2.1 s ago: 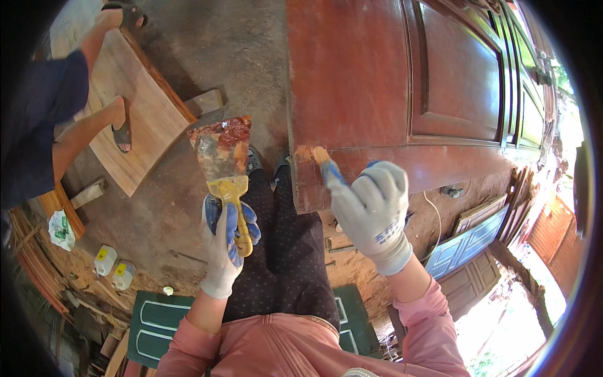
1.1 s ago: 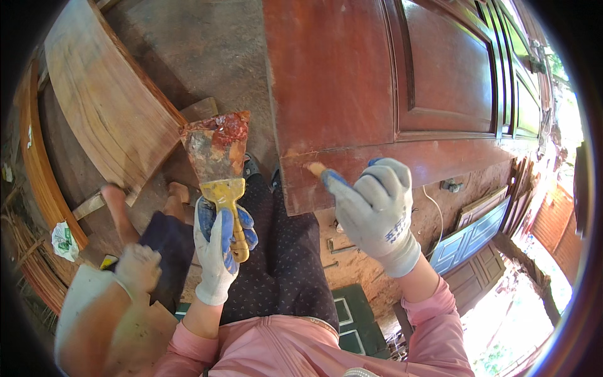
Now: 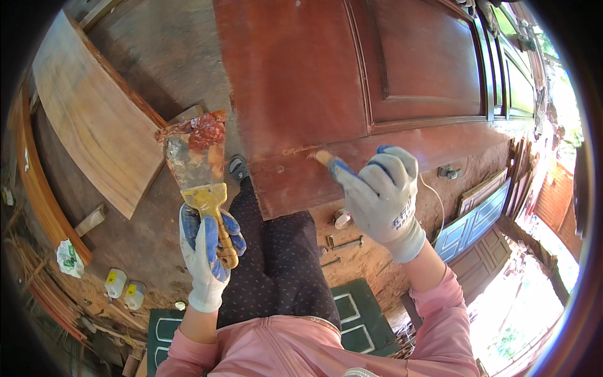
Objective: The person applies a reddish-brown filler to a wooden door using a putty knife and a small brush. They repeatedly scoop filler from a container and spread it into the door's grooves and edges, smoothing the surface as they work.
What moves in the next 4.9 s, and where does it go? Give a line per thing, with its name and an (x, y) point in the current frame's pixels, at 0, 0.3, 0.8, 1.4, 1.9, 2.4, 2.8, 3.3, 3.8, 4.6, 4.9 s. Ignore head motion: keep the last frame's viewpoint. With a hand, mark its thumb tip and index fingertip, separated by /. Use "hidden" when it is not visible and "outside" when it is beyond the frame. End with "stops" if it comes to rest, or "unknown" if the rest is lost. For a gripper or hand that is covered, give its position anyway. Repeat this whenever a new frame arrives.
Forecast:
wide putty knife with yellow handle: (203, 184) (204, 181) (203, 180) (203, 180) (200, 180) (201, 176) (197, 174) (197, 173) (197, 172) (200, 173) (195, 169)
small narrow filler applicator: (325, 158) (331, 147) (348, 142) (354, 141) (339, 144) (308, 157) (348, 142) (369, 144) (352, 153) (356, 150) (350, 156)
left hand: (203, 216)/(207, 199) (216, 221)/(208, 204) (216, 219)/(205, 201) (214, 221)/(200, 190) (206, 215)/(203, 197) (201, 208)/(203, 192) (203, 221)/(199, 192) (220, 222)/(197, 192) (220, 222)/(196, 191) (220, 224)/(197, 192) (216, 224)/(191, 192)
right hand: (347, 187)/(333, 168) (352, 181)/(339, 166) (366, 175)/(356, 157) (370, 175)/(361, 157) (358, 175)/(350, 151) (332, 191)/(319, 164) (369, 179)/(361, 149) (386, 175)/(377, 147) (376, 180)/(362, 154) (382, 175)/(365, 151) (375, 180)/(361, 156)

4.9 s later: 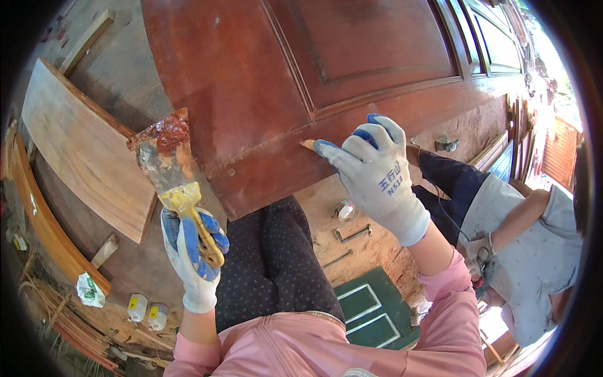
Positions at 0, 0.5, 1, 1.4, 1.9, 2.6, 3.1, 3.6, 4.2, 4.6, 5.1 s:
wide putty knife with yellow handle: (177, 185) (170, 188) (175, 185) (174, 187) (177, 186) (175, 187) (174, 181) (209, 211) (385, 351) (402, 345) (402, 287)
small narrow filler applicator: (310, 145) (317, 142) (304, 164) (258, 183) (254, 163) (251, 166) (285, 246) (337, 266) (496, 339) (520, 339) (489, 310)
left hand: (203, 230)/(178, 205) (186, 229)/(171, 203) (193, 231)/(176, 203) (178, 219)/(184, 204) (183, 216)/(185, 206) (183, 216)/(185, 205) (174, 220)/(176, 206) (182, 257)/(185, 237) outside/(339, 361) outside/(374, 352) (385, 338)/(381, 309)
right hand: (341, 164)/(319, 143) (341, 176)/(324, 151) (329, 191)/(309, 164) (288, 208)/(267, 185) (282, 201)/(263, 172) (285, 198)/(265, 172) (301, 267)/(294, 247) (340, 286)/(343, 261) (478, 351)/(508, 331) (486, 352)/(531, 331) (486, 321)/(506, 290)

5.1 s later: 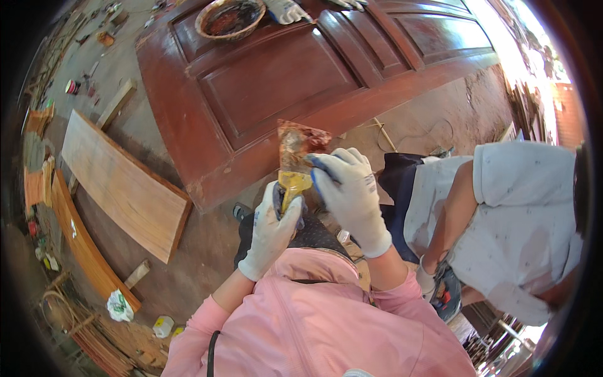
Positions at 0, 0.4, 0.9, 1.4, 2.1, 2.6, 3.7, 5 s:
wide putty knife with yellow handle: (296, 172) (248, 201) (205, 219) (204, 217) (199, 219) (201, 222) (202, 213) (197, 224)
small narrow filler applicator: (307, 160) (309, 145) (249, 150) (244, 159) (251, 159) (252, 156) (254, 153) (260, 149)
left hand: (300, 198)/(298, 188) (253, 218)/(253, 213) (214, 232)/(213, 229) (212, 233)/(208, 223) (208, 234)/(203, 225) (209, 235)/(206, 230) (212, 228)/(205, 221) (204, 238)/(202, 230)
right hand: (321, 171)/(316, 157) (318, 152)/(309, 142) (268, 149)/(254, 145) (264, 155)/(248, 155) (273, 156)/(256, 154) (275, 153)/(257, 152) (261, 142)/(262, 140) (257, 134)/(269, 139)

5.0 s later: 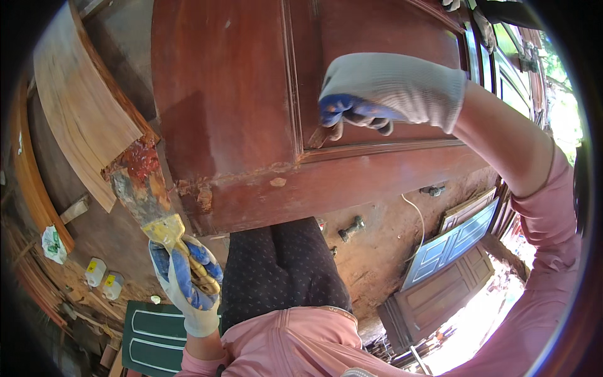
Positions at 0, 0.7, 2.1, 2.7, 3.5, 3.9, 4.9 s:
wide putty knife with yellow handle: (159, 216) (157, 224) (164, 227) (164, 225) (166, 226) (164, 227) (178, 198)
small narrow filler applicator: (319, 137) (307, 116) (287, 126) (287, 128) (285, 131) (291, 133) (380, 155)
left hand: (168, 249)/(165, 225) (171, 259)/(168, 232) (180, 265)/(172, 237) (178, 262)/(171, 237) (180, 260)/(171, 238) (178, 261)/(169, 239) (198, 247)/(180, 217)
right hand: (329, 110)/(342, 128) (328, 102)/(337, 117) (328, 133)/(299, 128) (328, 142)/(300, 132) (326, 147)/(301, 136) (336, 150)/(307, 132) (387, 186)/(376, 153)

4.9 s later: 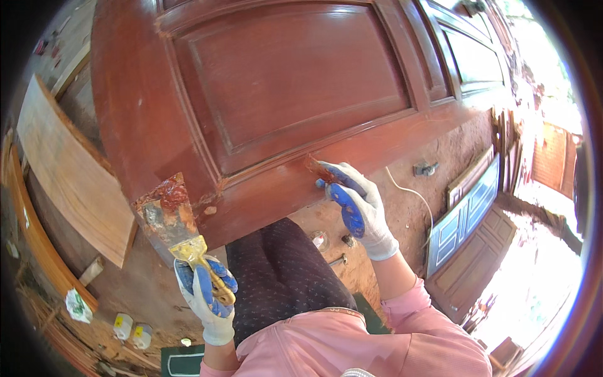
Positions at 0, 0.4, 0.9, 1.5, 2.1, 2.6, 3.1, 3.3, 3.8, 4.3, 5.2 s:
wide putty knife with yellow handle: (185, 239) (183, 241) (264, 152) (289, 125) (276, 125) (277, 125) (278, 125) (277, 124) (280, 123) (270, 127) (324, 35)
small narrow filler applicator: (319, 170) (362, 208) (422, 170) (414, 130) (423, 127) (405, 136) (413, 134) (418, 128) (409, 142) (434, 133) (413, 127)
left hand: (207, 272)/(190, 254) (195, 274)/(183, 253) (271, 195)/(266, 179) (306, 161)/(287, 142) (298, 163)/(273, 141) (300, 164)/(271, 137) (301, 160)/(270, 135) (303, 161)/(271, 135) (304, 160)/(274, 134) (294, 166)/(267, 139) (323, 55)/(315, 52)
right hand: (330, 192)/(318, 169) (371, 222)/(365, 204) (426, 184)/(424, 169) (425, 151)/(422, 135) (431, 146)/(430, 129) (417, 156)/(412, 137) (420, 158)/(417, 140) (424, 155)/(422, 135) (418, 164)/(417, 144) (446, 144)/(432, 134) (403, 144)/(414, 128)

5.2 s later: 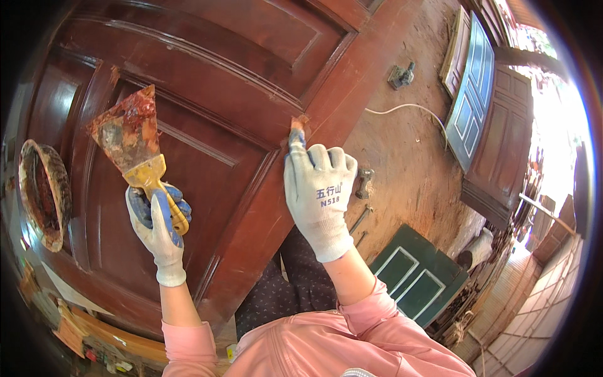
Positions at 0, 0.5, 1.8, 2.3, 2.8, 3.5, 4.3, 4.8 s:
wide putty knife with yellow handle: (141, 164) (139, 165) (246, 218) (255, 213) (249, 204) (244, 208) (233, 212) (234, 212)
small narrow filler applicator: (298, 126) (310, 122) (275, 181) (272, 182) (309, 119) (311, 122) (276, 150) (287, 136)
left hand: (153, 189)/(152, 181) (152, 193)/(151, 185) (251, 248)/(247, 237) (266, 243)/(257, 227) (255, 234)/(251, 226) (255, 238)/(249, 227) (244, 240)/(238, 229) (244, 241)/(238, 228)
right hand: (296, 158)/(298, 130) (301, 160)/(305, 129) (294, 216)/(288, 186) (286, 221)/(279, 194) (319, 149)/(320, 128) (315, 157)/(315, 132) (294, 179)/(290, 150) (298, 169)/(293, 140)

